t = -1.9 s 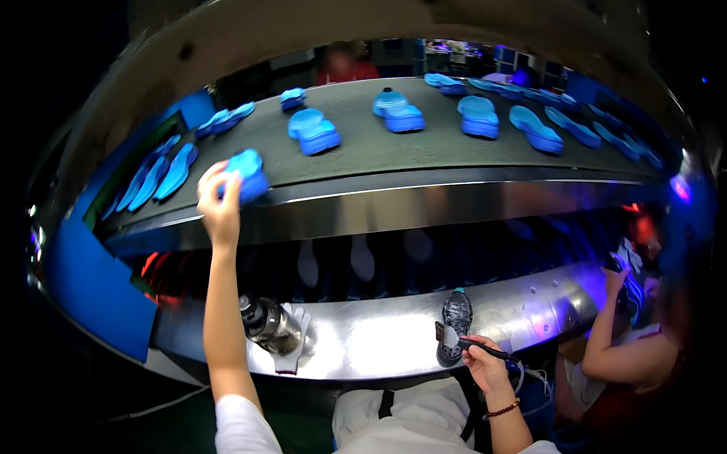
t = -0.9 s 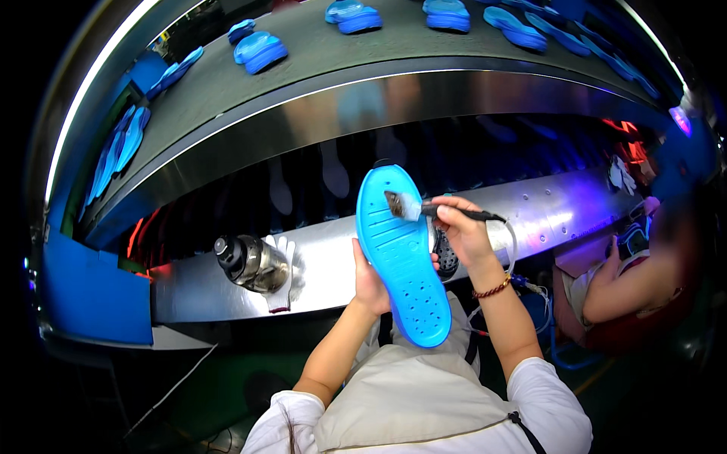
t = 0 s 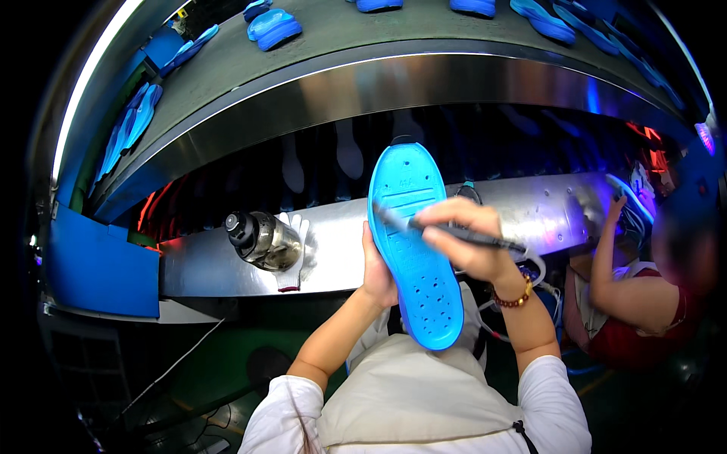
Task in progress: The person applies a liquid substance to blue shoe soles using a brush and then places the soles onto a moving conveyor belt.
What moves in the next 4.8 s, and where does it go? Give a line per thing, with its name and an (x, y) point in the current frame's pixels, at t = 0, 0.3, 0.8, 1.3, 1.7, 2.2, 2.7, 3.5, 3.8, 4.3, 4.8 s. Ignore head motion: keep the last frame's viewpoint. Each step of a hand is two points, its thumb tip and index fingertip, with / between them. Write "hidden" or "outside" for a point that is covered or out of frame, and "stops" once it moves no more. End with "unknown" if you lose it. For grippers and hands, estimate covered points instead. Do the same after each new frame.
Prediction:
blue shoe sole: (416, 245) (405, 239) (362, 212) (341, 201) (407, 181) (437, 262) (416, 261) (402, 247) (392, 242) (366, 214) (396, 180)
black-handled brush with tube: (443, 229) (440, 255) (451, 266) (454, 270) (450, 297) (458, 304) (472, 279) (436, 260) (457, 271) (459, 309) (441, 301)
left hand: (359, 222)/(423, 213) (343, 220)/(413, 206) (299, 214)/(377, 182) (276, 206)/(354, 165) (345, 231)/(391, 206) (404, 248)/(432, 253) (372, 238)/(395, 248) (357, 211)/(415, 208) (341, 212)/(407, 203) (302, 193)/(378, 171) (339, 226)/(386, 199)
right hand: (432, 239)/(427, 224) (438, 262)/(431, 246) (445, 284)/(437, 270) (457, 289)/(448, 271) (447, 306)/(437, 289) (461, 315)/(445, 309) (474, 293)/(460, 282) (433, 268)/(430, 256) (441, 292)/(437, 282) (453, 313)/(442, 300) (440, 299)/(436, 283)

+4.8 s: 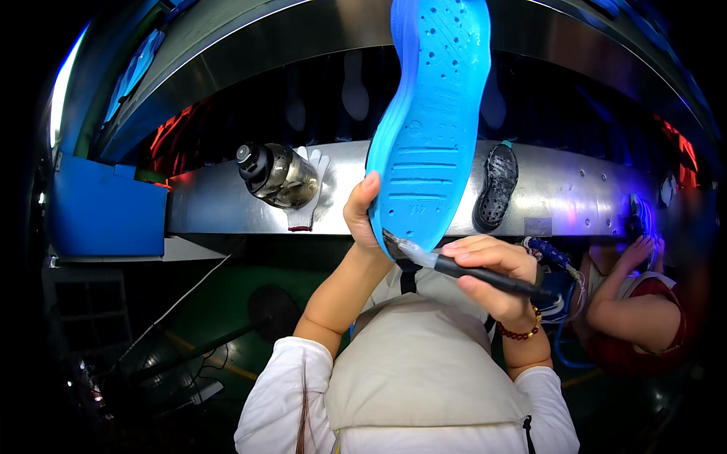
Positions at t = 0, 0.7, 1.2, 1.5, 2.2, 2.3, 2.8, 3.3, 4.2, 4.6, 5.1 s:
blue shoe sole: (432, 125) (465, 134) (474, 224) (466, 222) (466, 194) (462, 191) (455, 191) (445, 188) (191, 46) (154, 24) (154, 24)
black-handled brush with tube: (463, 271) (470, 299) (495, 275) (509, 256) (493, 201) (488, 192) (475, 177) (513, 163) (515, 219) (511, 217) (521, 218)
left hand: (360, 170)/(417, 145) (379, 139)/(442, 135) (451, 202)/(454, 215) (438, 209)/(438, 217) (444, 185)/(460, 193) (442, 182)/(459, 190) (434, 186)/(449, 189) (411, 188)/(428, 189) (145, 108)/(192, 49) outside (236, 12)/(220, 10)
right hand: (463, 268)/(462, 250) (456, 301)/(450, 288) (493, 282)/(476, 274) (509, 265)/(495, 253) (467, 198)/(468, 207) (463, 181)/(464, 198) (457, 163)/(463, 188) (511, 140)/(503, 158) (536, 212)/(521, 211) (532, 216)/(516, 208) (523, 219)/(517, 203)

